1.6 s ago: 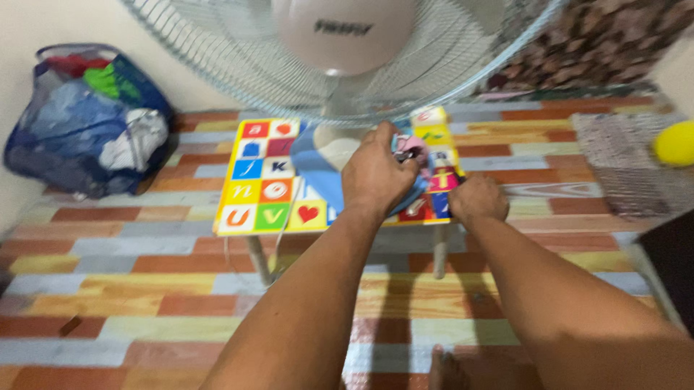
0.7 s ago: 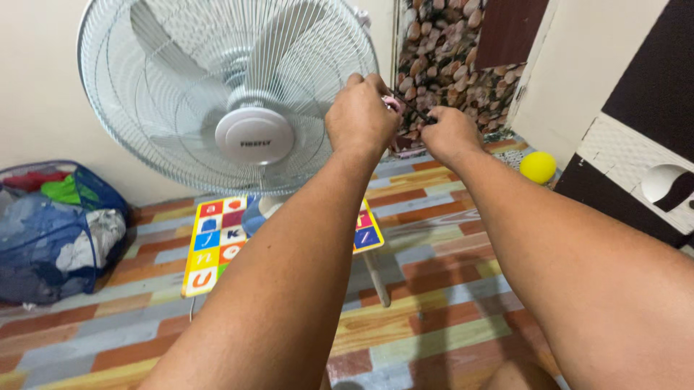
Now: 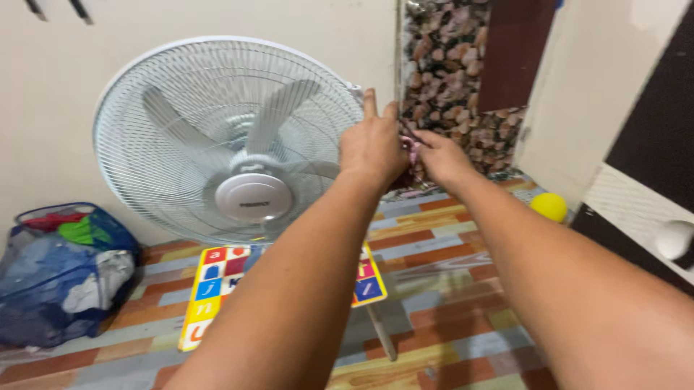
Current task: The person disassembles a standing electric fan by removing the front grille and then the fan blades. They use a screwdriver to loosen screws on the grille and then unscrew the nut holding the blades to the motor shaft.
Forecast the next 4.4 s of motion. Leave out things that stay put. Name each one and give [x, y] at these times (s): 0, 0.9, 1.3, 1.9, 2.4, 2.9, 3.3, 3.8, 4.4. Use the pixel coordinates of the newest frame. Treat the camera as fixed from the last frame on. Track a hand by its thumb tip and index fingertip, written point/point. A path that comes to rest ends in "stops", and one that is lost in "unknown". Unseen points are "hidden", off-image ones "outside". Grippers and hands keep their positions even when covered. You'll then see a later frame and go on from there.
white and blue electric fan: [249, 171] [249, 182] [243, 185] [246, 178] [249, 182] [246, 176] [244, 175] [236, 174] [249, 166]
pink and dark patterned cloth: [412, 157] [393, 156] [375, 148] [378, 138] [377, 143] [377, 138] stops
red and black screwdriver: [414, 136] [399, 137] [388, 138] [392, 139] [396, 136] [425, 153] [413, 159] [402, 140] [414, 152]
left hand: [407, 152]/[389, 103] [375, 124]/[367, 106] [369, 125]/[360, 115] [372, 118]/[364, 112] [367, 134]/[362, 121] [367, 120]/[365, 112] [368, 117]/[364, 115] [368, 111]/[356, 104] [359, 109]/[362, 103]
right hand: [417, 148]/[409, 139] [391, 153]/[371, 123] [385, 145]/[366, 123] [393, 144]/[379, 137] [397, 149]/[390, 140] [436, 145]/[426, 152] [415, 148]/[406, 150] [407, 145]/[403, 141] [419, 149]/[407, 156]

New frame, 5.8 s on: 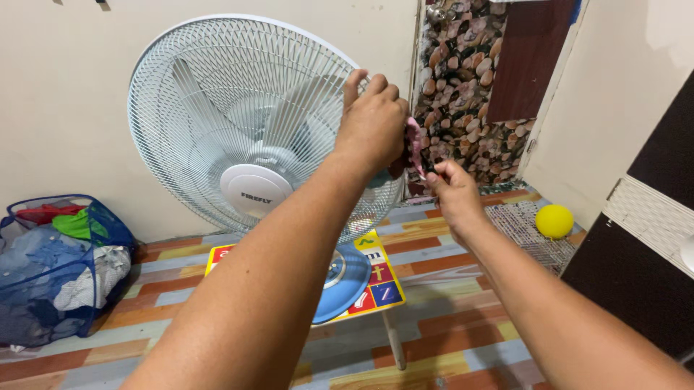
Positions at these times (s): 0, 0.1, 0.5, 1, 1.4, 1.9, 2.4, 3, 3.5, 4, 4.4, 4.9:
pink and dark patterned cloth: [409, 149] [411, 150] [408, 149] [411, 151] [408, 151] [410, 154] [409, 153] [409, 152] [409, 154] [392, 119] [378, 137] [371, 119]
red and black screwdriver: [434, 169] [435, 171] [439, 175] [441, 175] [436, 172] [437, 177] [436, 185] [438, 177] [439, 174] [438, 139] [398, 115] [416, 123]
left hand: [399, 125]/[398, 119] [396, 126]/[397, 119] [392, 128]/[396, 120] [396, 129]/[399, 117] [393, 130]/[397, 122] [395, 128]/[399, 119] [393, 129]/[400, 122] [394, 130]/[400, 124] [394, 134]/[404, 121] [370, 88]/[367, 62] [381, 106]/[372, 73] [358, 91]/[353, 61]
right hand: [429, 176]/[428, 176] [430, 176]/[430, 173] [427, 173]/[434, 170] [440, 168]/[434, 176] [427, 175]/[433, 169] [435, 178]/[438, 174] [438, 165]/[429, 175] [440, 161]/[430, 172] [442, 163]/[435, 171] [420, 151]/[419, 141] [391, 137]/[398, 114] [385, 123]/[397, 107]

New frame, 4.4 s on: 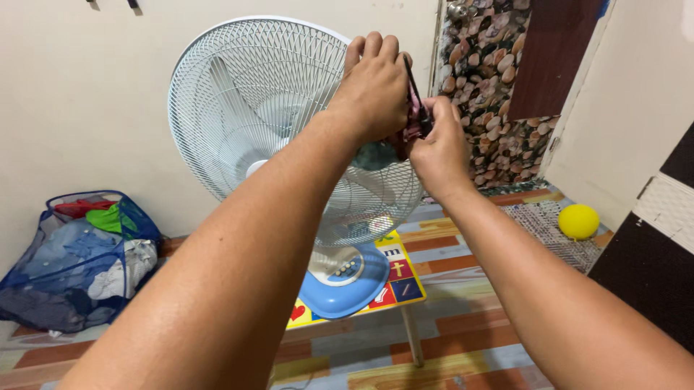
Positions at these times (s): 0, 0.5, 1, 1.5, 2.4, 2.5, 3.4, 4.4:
pink and dark patterned cloth: [399, 132] [394, 114] [381, 118] [387, 122] [393, 122] [394, 124] [419, 151] hidden
red and black screwdriver: [421, 110] [439, 118] [436, 117] [426, 125] [432, 146] [437, 145] [449, 176] [456, 172]
left hand: [403, 101]/[395, 68] [382, 85]/[377, 55] [374, 89]/[360, 44] [379, 99]/[374, 37] [394, 92]/[392, 72] [395, 100]/[396, 75] [414, 148]/[423, 138] [402, 247]/[399, 244]
right hand: [413, 133]/[421, 109] [407, 119]/[419, 102] [417, 131]/[419, 117] [415, 140]/[429, 115] [418, 146]/[423, 127] [424, 147]/[426, 134] [444, 167]/[439, 145] [445, 160]/[441, 119]

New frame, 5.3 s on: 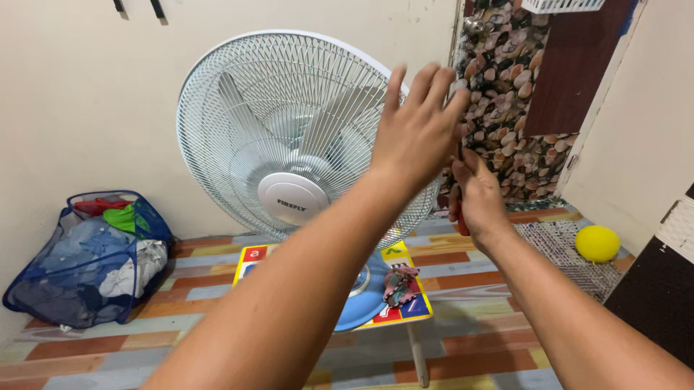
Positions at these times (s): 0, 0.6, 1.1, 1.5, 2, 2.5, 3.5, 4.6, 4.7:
red and black screwdriver: [460, 197] [449, 177] [450, 187] [455, 190] [455, 194] [459, 193] [453, 201] [459, 205] [461, 205]
left hand: [449, 131]/[458, 100] [438, 154]/[440, 146] [441, 167]/[450, 158] [445, 172]/[449, 167] [442, 168]/[443, 164] [441, 172]/[440, 159] [438, 162]/[443, 157] [434, 165]/[438, 154] [435, 163]/[434, 154]
right hand: [458, 163]/[448, 152] [448, 183]/[441, 171] [457, 204]/[446, 198] [456, 206]/[450, 200] [454, 199]/[443, 197] [467, 205]/[461, 195] [459, 213]/[451, 201] [474, 203]/[459, 209] [475, 202]/[459, 209]

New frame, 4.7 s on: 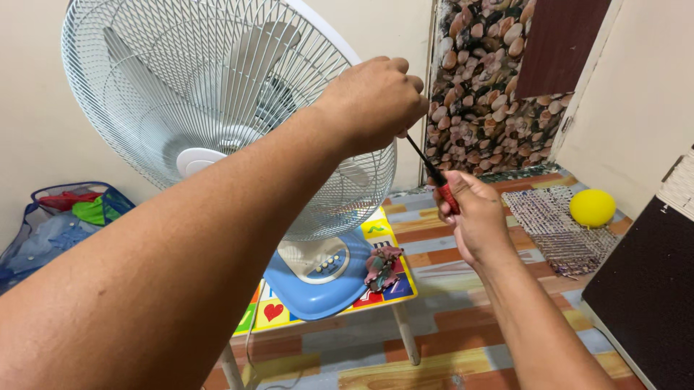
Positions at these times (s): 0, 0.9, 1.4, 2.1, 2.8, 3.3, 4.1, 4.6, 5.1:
left hand: [403, 129]/[402, 119] [402, 132]/[404, 99] [403, 137]/[403, 103] [400, 143]/[395, 120] [389, 128]/[412, 112] [398, 131]/[406, 113] [402, 139]/[404, 137] [394, 135]/[396, 129] [396, 136]/[399, 127]
right hand: [453, 174]/[437, 182] [432, 184]/[417, 187] [438, 180]/[433, 173] [434, 181]/[434, 177] [450, 180]/[452, 175] [451, 178]/[434, 188] [448, 181]/[450, 173] [451, 183]/[452, 174] [442, 184]/[441, 179]

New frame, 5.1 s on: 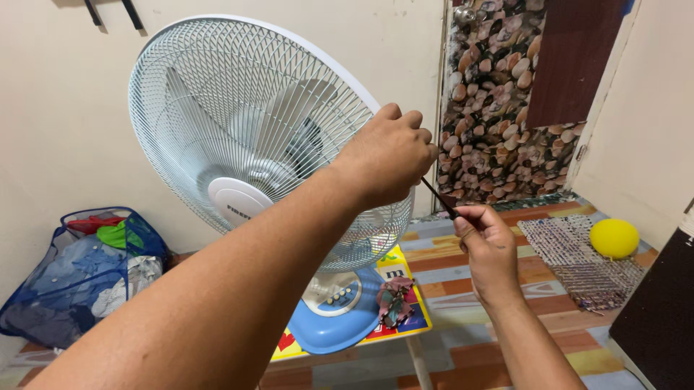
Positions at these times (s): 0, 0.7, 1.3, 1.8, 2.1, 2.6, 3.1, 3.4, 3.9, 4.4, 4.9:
red and black screwdriver: [451, 212] [438, 218] [438, 213] [445, 215] [453, 217] [451, 214] [451, 220] [451, 210] [443, 202] [434, 221] [444, 218]
left hand: [410, 174]/[413, 165] [425, 173]/[414, 176] [413, 172]/[412, 178] [419, 171]/[424, 177] [422, 168]/[428, 176] [414, 173]/[416, 174] [415, 175]/[411, 175] [408, 151]/[419, 139] [404, 161]/[411, 151] [392, 172]/[389, 167] [405, 174]/[393, 147]
right hand: [457, 219]/[455, 214] [445, 223]/[432, 221] [446, 225]/[439, 216] [448, 224]/[444, 215] [465, 216]/[450, 219] [458, 225]/[458, 218] [461, 213]/[444, 224] [445, 224]/[452, 208] [452, 211]/[445, 204] [449, 214]/[431, 231] [456, 217]/[438, 222]

